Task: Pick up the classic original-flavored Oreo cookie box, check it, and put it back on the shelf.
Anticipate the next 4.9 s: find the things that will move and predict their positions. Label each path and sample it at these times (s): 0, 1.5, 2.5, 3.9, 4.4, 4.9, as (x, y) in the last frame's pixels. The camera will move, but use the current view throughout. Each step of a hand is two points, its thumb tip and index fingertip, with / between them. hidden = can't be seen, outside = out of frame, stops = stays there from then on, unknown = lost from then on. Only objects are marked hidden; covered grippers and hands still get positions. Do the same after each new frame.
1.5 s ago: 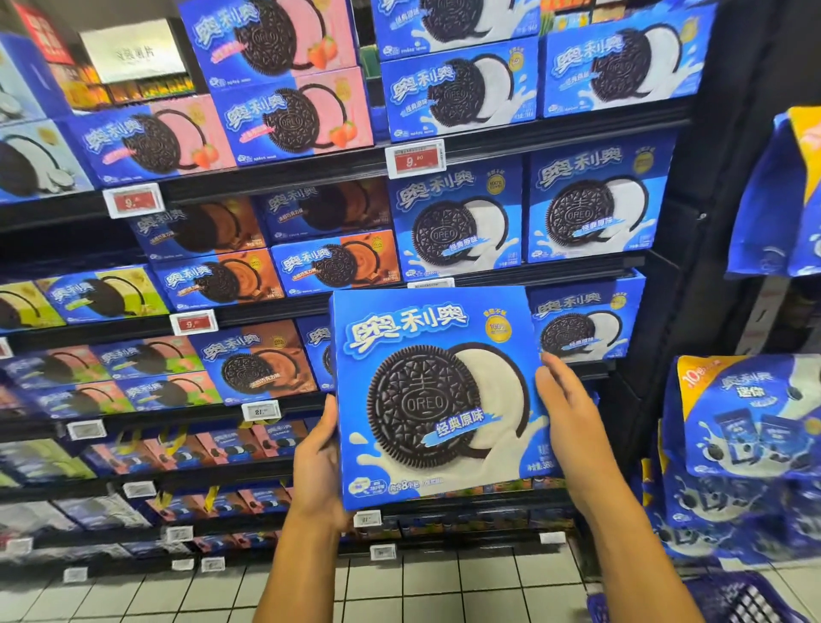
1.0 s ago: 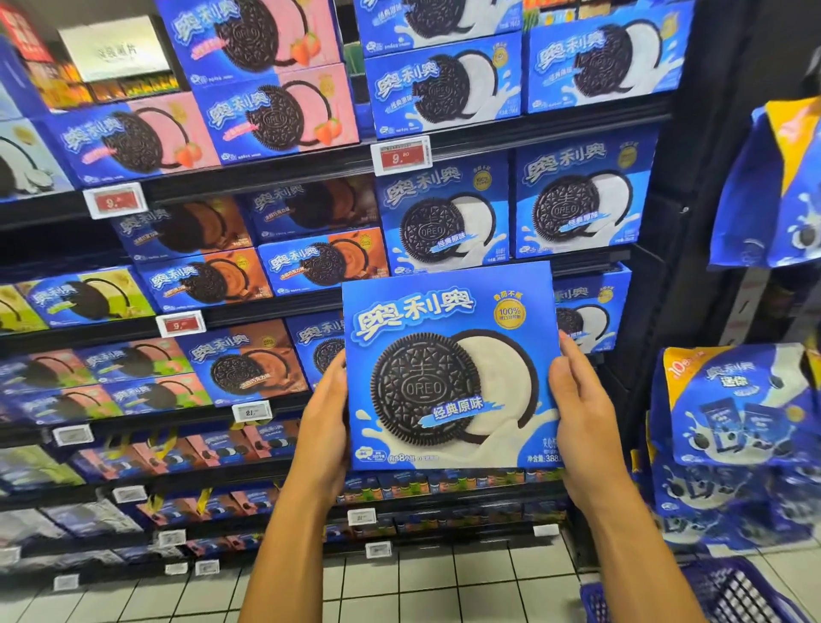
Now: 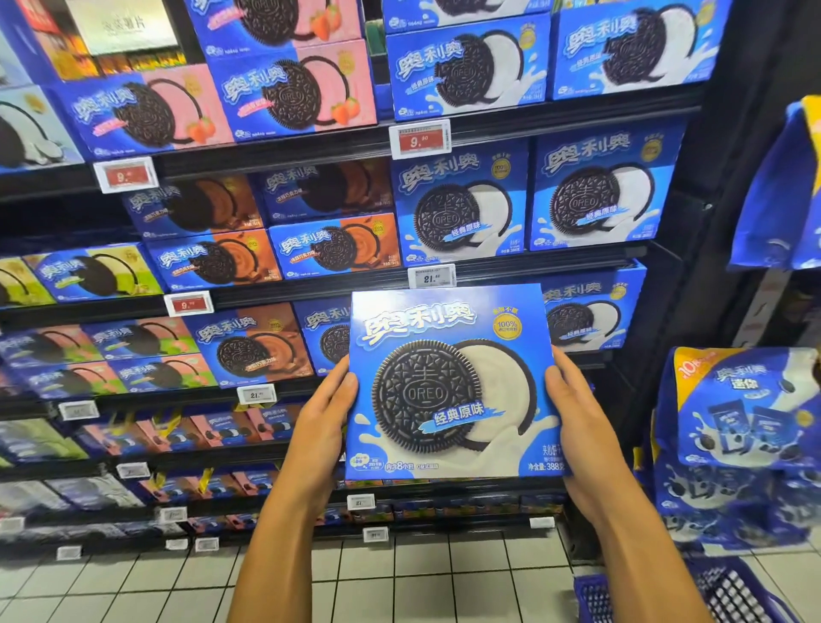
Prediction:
blue original-flavor Oreo box: (453, 384) (458, 365) (446, 376) (295, 323) (322, 341) (366, 373)
left hand: (355, 378)/(361, 353) (355, 347)/(369, 332) (403, 383)/(400, 321) (234, 319)/(224, 279) (261, 302)/(273, 306) (313, 341)/(314, 324)
right hand: (546, 368)/(542, 341) (540, 370)/(536, 343) (505, 402)/(488, 387) (371, 337)/(385, 290) (396, 310)/(397, 309) (439, 360)/(439, 343)

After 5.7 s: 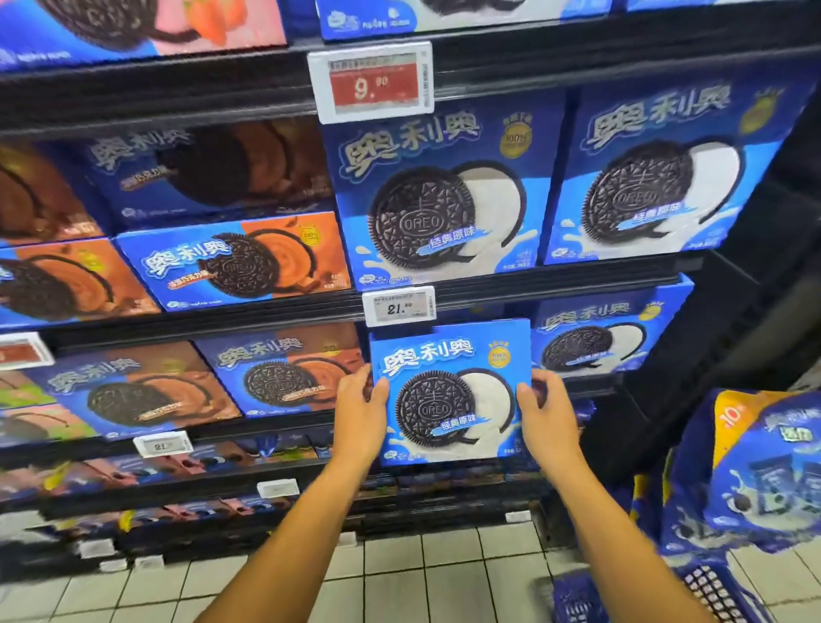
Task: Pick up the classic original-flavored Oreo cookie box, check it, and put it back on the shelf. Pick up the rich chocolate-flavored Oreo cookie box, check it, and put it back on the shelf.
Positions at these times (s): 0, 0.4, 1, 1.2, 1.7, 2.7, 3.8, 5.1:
blue original-flavor Oreo box: (452, 393) (445, 369) (453, 355) (450, 355) (446, 354) (471, 348) stops
blue and brown chocolate Oreo box: (289, 370) (289, 370) (289, 370) (289, 370) (289, 370) (301, 371) (296, 380) (234, 440)
left hand: (381, 379)/(382, 366) (373, 356)/(366, 343) (390, 345)/(392, 342) (391, 348)/(393, 353) (386, 362)/(371, 337) (227, 392)/(221, 369) (223, 393)/(213, 363) (92, 483)/(89, 422)
right hand: (521, 386)/(522, 377) (515, 357)/(519, 346) (520, 354)/(523, 334) (515, 355)/(522, 333) (504, 361)/(517, 334) (348, 384)/(369, 352) (320, 377)/(343, 358) (309, 470)/(306, 430)

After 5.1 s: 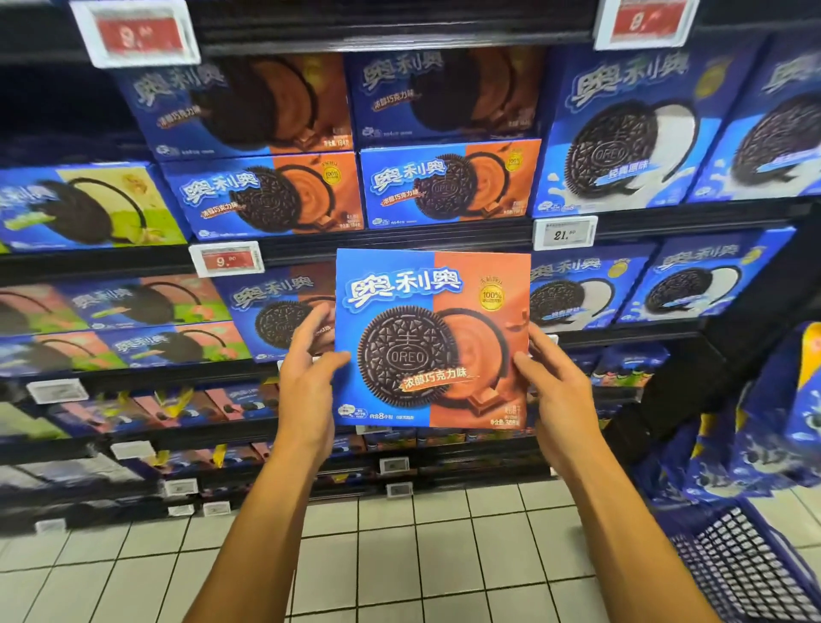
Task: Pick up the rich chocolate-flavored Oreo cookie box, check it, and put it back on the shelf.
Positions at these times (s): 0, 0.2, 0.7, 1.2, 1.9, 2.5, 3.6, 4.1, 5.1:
blue and brown chocolate Oreo box: (432, 339) (469, 336) (545, 384) (583, 402) (610, 402) (634, 409) (607, 395) (627, 370) (638, 397)
left hand: (347, 357)/(337, 309) (363, 362)/(354, 311) (408, 416)/(398, 371) (422, 432)/(421, 385) (710, 519)/(603, 381) (743, 537)/(653, 389) (480, 419)/(455, 363) (483, 414)/(454, 352) (490, 420)/(462, 376)
right hand: (514, 357)/(516, 322) (551, 345)/(555, 313) (640, 376)/(635, 344) (693, 392)/(659, 347) (590, 432)/(559, 436) (589, 437)/(570, 451) (709, 401)/(693, 365) (686, 397)/(736, 358) (676, 417)/(725, 363)

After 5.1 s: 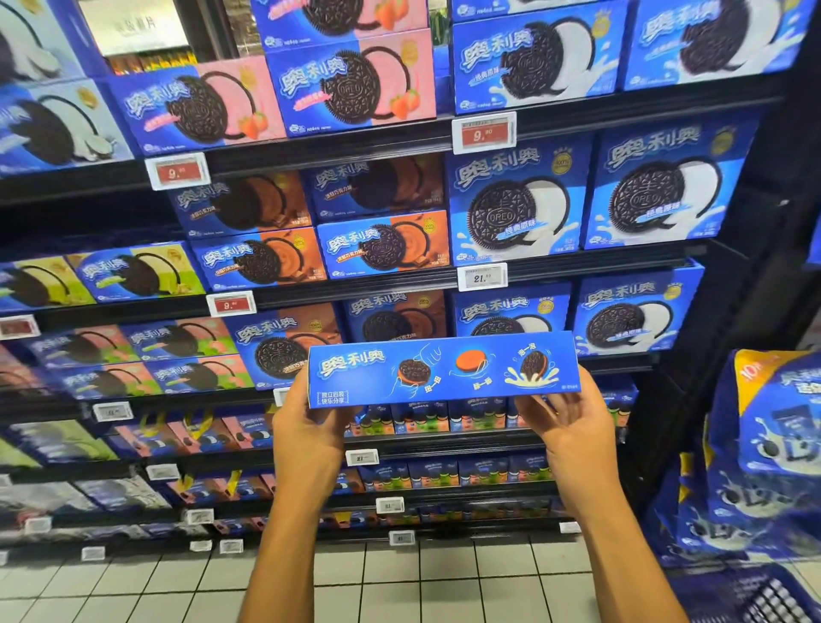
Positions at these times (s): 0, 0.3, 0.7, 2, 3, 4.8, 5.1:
blue and brown chocolate Oreo box: (443, 372) (445, 367) (446, 395) (464, 402) (440, 379) hidden (457, 364)
left hand: (353, 393)/(336, 362) (362, 409)/(353, 369) (357, 400)/(356, 369) (375, 405)/(383, 393) (382, 402)/(394, 384) unknown
right hand: (516, 404)/(538, 357) (521, 394)/(539, 353) (531, 385)/(535, 354) (550, 373)/(532, 378) (476, 379)/(466, 357) unknown

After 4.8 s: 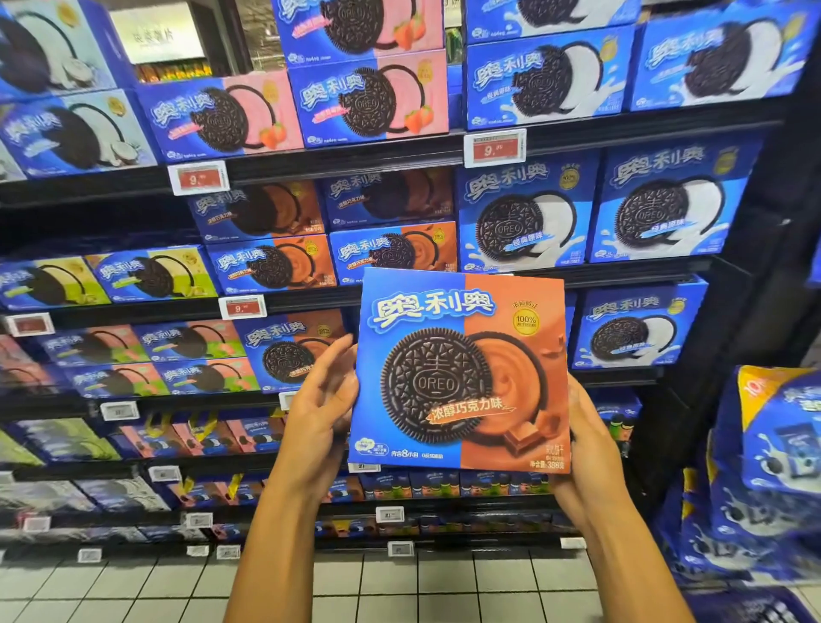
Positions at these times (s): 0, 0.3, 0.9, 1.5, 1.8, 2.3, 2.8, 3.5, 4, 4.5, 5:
blue and brown chocolate Oreo box: hidden (465, 371) (475, 374) (458, 387) (454, 381) (450, 377) (447, 394) (470, 412) (460, 396) (451, 392) (442, 390)

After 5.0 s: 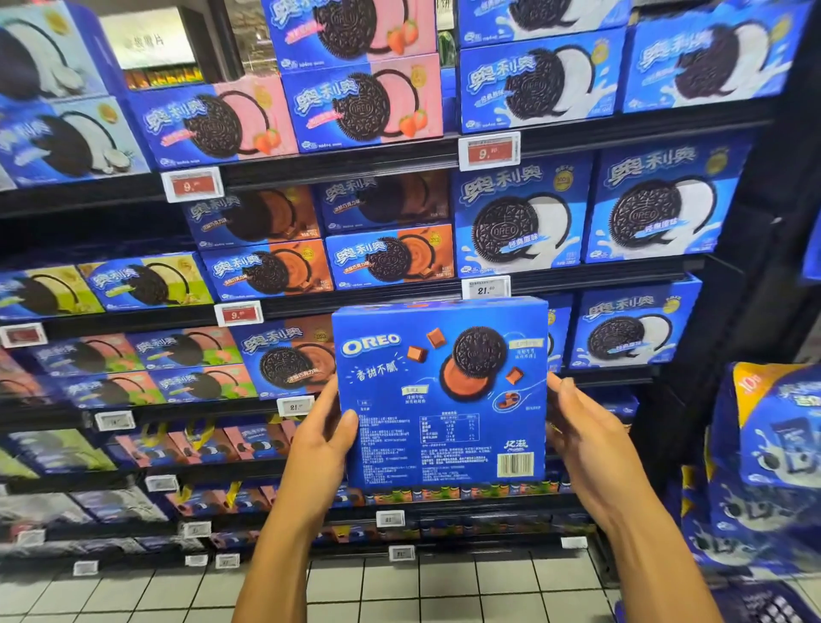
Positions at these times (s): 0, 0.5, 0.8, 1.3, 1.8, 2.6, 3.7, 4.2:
blue and brown chocolate Oreo box: (443, 394) (450, 378) (454, 383) (451, 385) (451, 403) (454, 399) (427, 410) (407, 408)
left hand: (357, 411)/(354, 372) (348, 437)/(362, 399) (348, 420)/(363, 399) (353, 429)/(348, 376) (360, 414)/(366, 387) (362, 415)/(374, 400) (332, 431)/(362, 418) (312, 435)/(343, 418)
right hand: (552, 387)/(527, 371) (522, 415)/(548, 352) (525, 418)/(547, 365) (517, 422)/(528, 379) (527, 400)/(525, 370) (543, 396)/(503, 394) (522, 393)/(515, 381) (497, 401)/(484, 376)

